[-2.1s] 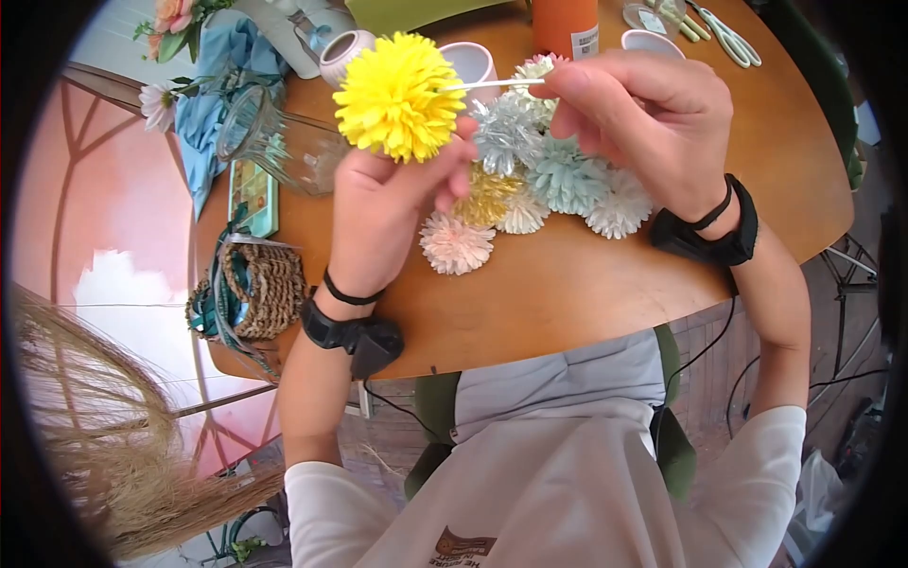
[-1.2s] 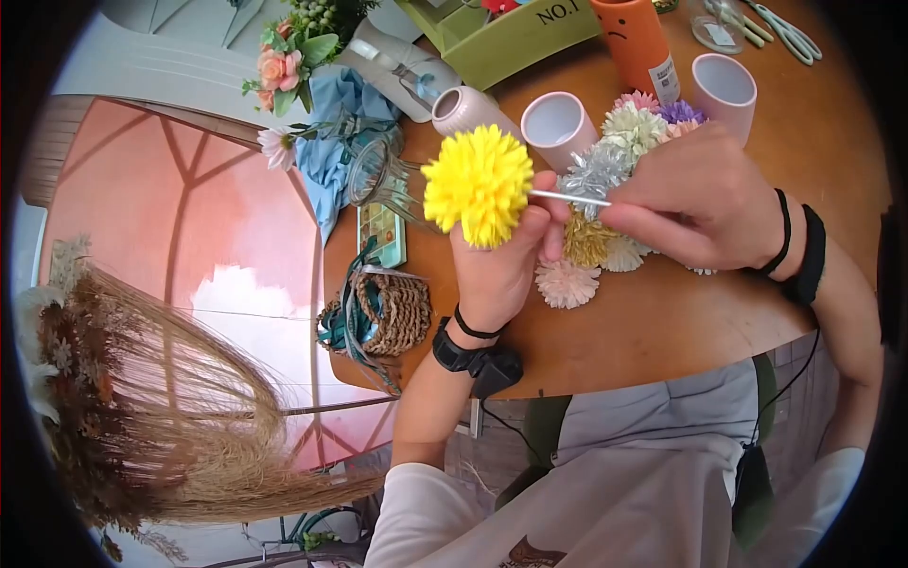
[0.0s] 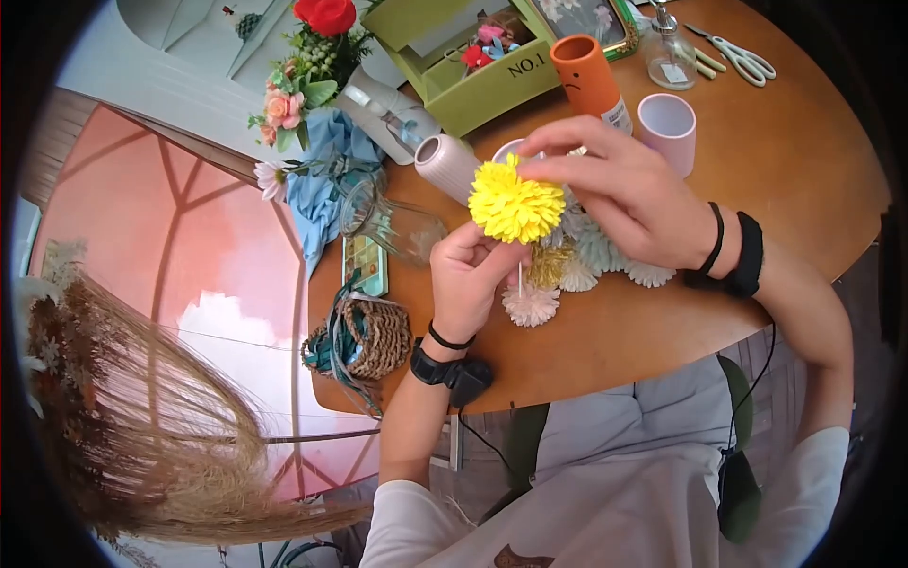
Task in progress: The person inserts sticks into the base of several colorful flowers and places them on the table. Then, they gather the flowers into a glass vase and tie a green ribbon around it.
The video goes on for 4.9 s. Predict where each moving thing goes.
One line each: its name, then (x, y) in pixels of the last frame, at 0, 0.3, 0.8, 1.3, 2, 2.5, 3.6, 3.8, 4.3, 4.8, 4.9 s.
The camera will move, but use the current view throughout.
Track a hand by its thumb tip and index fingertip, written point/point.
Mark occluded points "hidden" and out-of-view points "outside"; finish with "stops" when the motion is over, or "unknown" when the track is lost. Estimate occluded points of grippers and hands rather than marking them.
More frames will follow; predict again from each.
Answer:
yellow flower with white stem: (516, 200) (532, 201) (542, 209) (550, 208) (547, 195) (472, 188) (332, 205) stops
left hand: (519, 243)/(518, 223) (511, 241)/(515, 228) (505, 236)/(516, 229) (504, 231)/(518, 229) (506, 233)/(518, 219) (451, 221)/(475, 206) (440, 208)/(479, 218) (440, 209)/(479, 219) (439, 210)/(479, 221) (428, 206)/(466, 214) (424, 205)/(462, 215)
right hand: (591, 181)/(530, 163) (579, 184)/(537, 134) (558, 248)/(519, 159) (555, 254)/(502, 172) (545, 242)/(492, 178) (457, 224)/(435, 175) (307, 225)/(315, 192) (306, 233)/(318, 199) (300, 221)/(318, 187) (279, 221)/(289, 193) (310, 256)/(308, 233)

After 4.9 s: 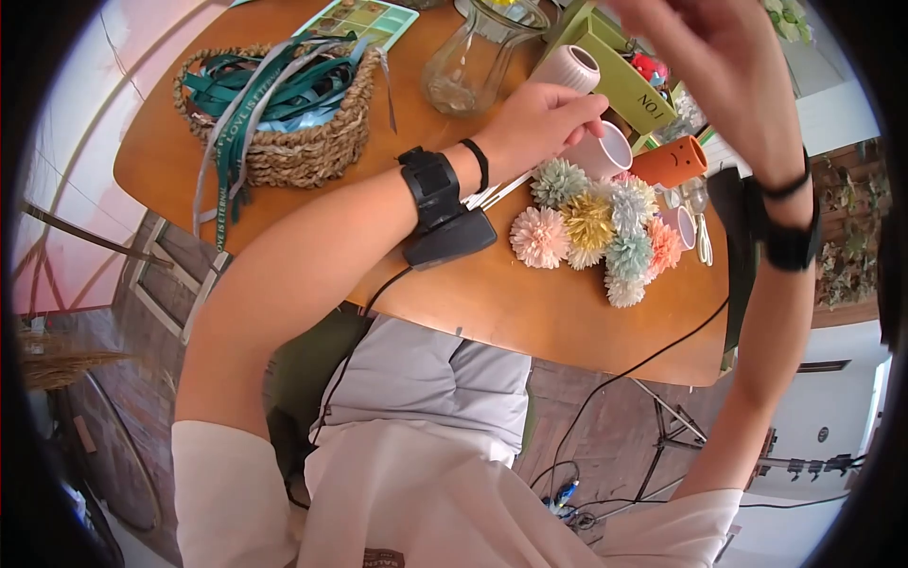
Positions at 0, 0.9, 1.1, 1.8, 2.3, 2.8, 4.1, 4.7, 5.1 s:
pale pink flower: (539, 237) (539, 237) (539, 237) (539, 237) (539, 237) (539, 248) (561, 162) (576, 167) (585, 167)
thin white stick: hidden hidden hidden (667, 152) (697, 214) (706, 223) (699, 229) (697, 227) (690, 221)
left hand: (605, 105)/(600, 141) (580, 75)/(580, 115) (582, 80)/(579, 120) (596, 107)/(596, 135) (558, 233)/(571, 220) (547, 252)/(563, 241) (591, 131)/(593, 128) (607, 148)/(601, 143) (608, 151)/(608, 145)
right hand: (616, 19)/outside (514, 187)/(521, 184) (519, 188)/(528, 186) (667, 171)/(656, 152) (702, 224)/(681, 209) (708, 238)/(694, 225) (702, 232)/(690, 220) (701, 231)/(688, 219) (694, 226)/(678, 211)

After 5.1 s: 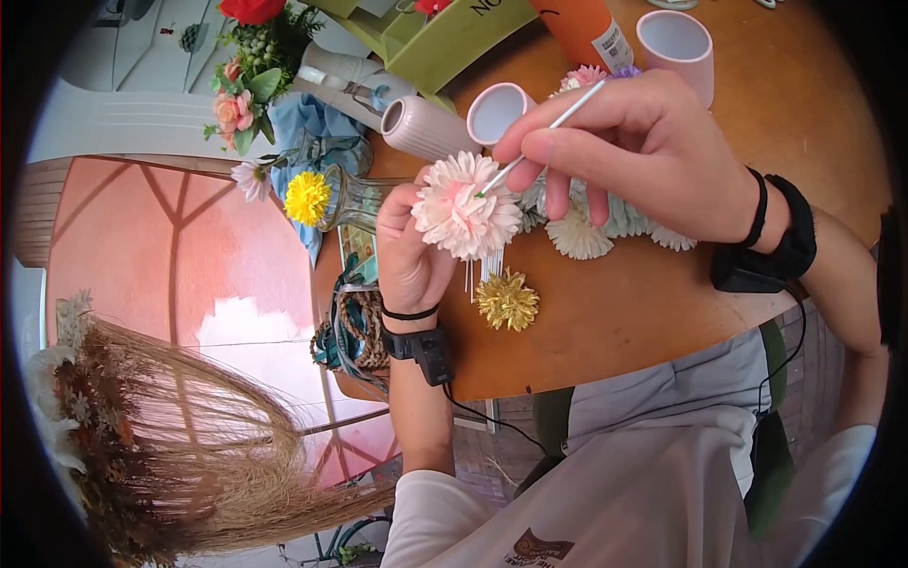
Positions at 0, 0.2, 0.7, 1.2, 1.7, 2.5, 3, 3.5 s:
pale pink flower: (467, 206) (470, 207) (468, 206) (465, 199) (467, 201) (427, 177) (435, 185) (434, 187)
thin white stick: (542, 138) (542, 147) (549, 151) (548, 149) (547, 152) (493, 128) (500, 144) (501, 145)
left hand: (425, 213)/(427, 199) (427, 210)/(430, 198) (423, 215)/(427, 174) (431, 219)/(443, 158) (437, 214)/(438, 167) (389, 203)/(408, 146) (401, 204)/(405, 145) (397, 206)/(402, 149)
right hand: (541, 148)/(511, 161) (541, 162)/(510, 168) (543, 169)/(508, 170) (544, 164)/(506, 162) (541, 174)/(510, 164) (553, 95)/(519, 99) (545, 122)/(541, 129) (546, 126)/(540, 131)

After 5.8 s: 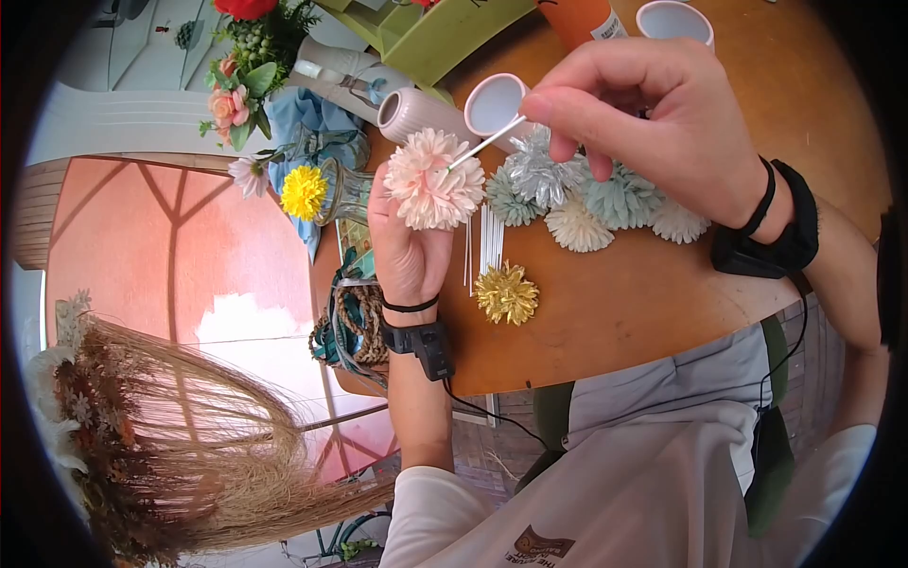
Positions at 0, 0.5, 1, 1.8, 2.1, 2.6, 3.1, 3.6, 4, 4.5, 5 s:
pale pink flower: (434, 179) (435, 179) (435, 179) (318, 252) (245, 262) (283, 228) (309, 218) (316, 216) stops
thin white stick: hidden hidden (499, 135) (368, 193) (272, 224) hidden hidden hidden hidden hidden hidden
left hand: (398, 198)/(404, 140) (401, 195)/(404, 140) (401, 196)/(405, 139) (294, 282)/(279, 246) (238, 283)/(220, 263) (273, 237)/(264, 223) (292, 228)/(281, 212) (284, 237)/(272, 221) (457, 280)/(447, 272) (483, 261)/(468, 263) (473, 234)/(466, 239)

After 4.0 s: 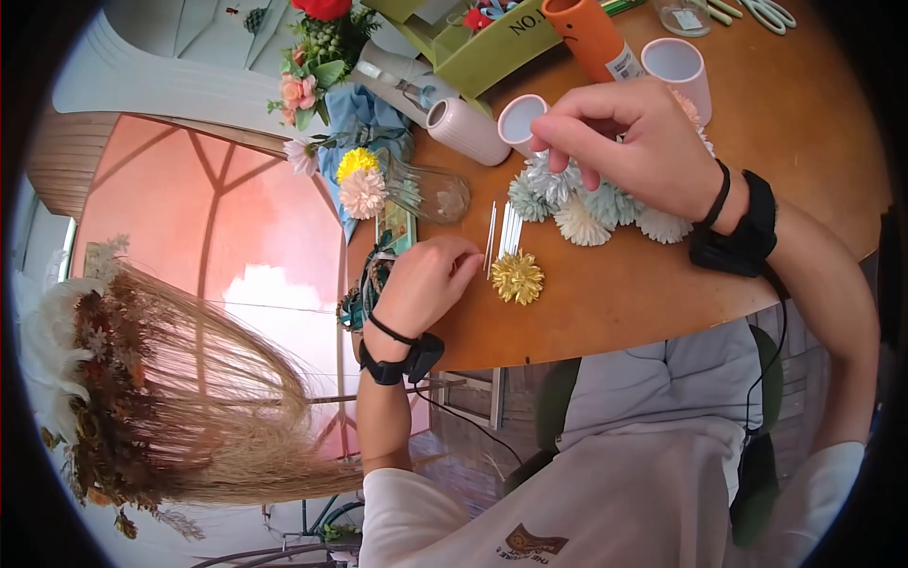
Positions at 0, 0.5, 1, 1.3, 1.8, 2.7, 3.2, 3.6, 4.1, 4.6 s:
gold flower: (516, 277) (516, 277) (516, 277) (516, 277) (516, 277) (516, 277) (516, 277) (516, 277) (518, 276) (515, 253)
thin white stick: (490, 236) hidden hidden hidden hidden (502, 200) (542, 219) (526, 199) (556, 237) (549, 204)
left hand: (478, 260)/(471, 254) (502, 249)/(490, 251) (497, 226)/(490, 230) (495, 218)/(487, 223) (494, 232)/(486, 232) (492, 227)/(492, 226) (519, 249)/(522, 245) (485, 216)/(481, 214) (498, 295)/(510, 253) (508, 267)/(513, 234)
right hand: (544, 135)/(544, 153) (544, 136)/(546, 155) (551, 129)/(546, 149) (554, 117)/(549, 144) (563, 128)/(557, 148) (547, 170)/(538, 173) (539, 208)/(524, 200) (537, 158)/(524, 158) (557, 226)/(555, 225) (546, 202)/(545, 205)

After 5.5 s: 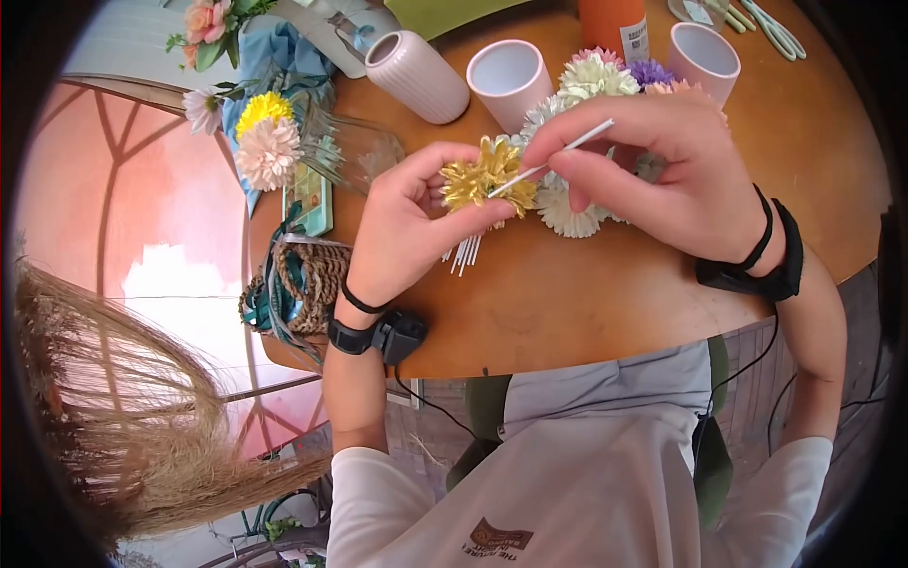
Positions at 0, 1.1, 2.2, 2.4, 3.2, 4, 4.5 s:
gold flower: (488, 179) (489, 178) (458, 140) (459, 142) (462, 126) (469, 143) (470, 146)
thin white stick: (550, 159) (551, 164) (560, 123) (560, 124) (567, 100) (567, 118) (566, 120)
left hand: (497, 212)/(484, 159) (502, 212)/(487, 158) (429, 161)/(434, 117) (429, 163)/(438, 120) (429, 153)/(439, 124) (442, 166)/(458, 152) (446, 167)/(460, 154)
right hand: (576, 156)/(548, 156) (573, 167)/(550, 164) (579, 130)/(552, 114) (580, 132)/(558, 119) (584, 104)/(549, 91) (575, 120)/(555, 112) (580, 121)/(559, 117)

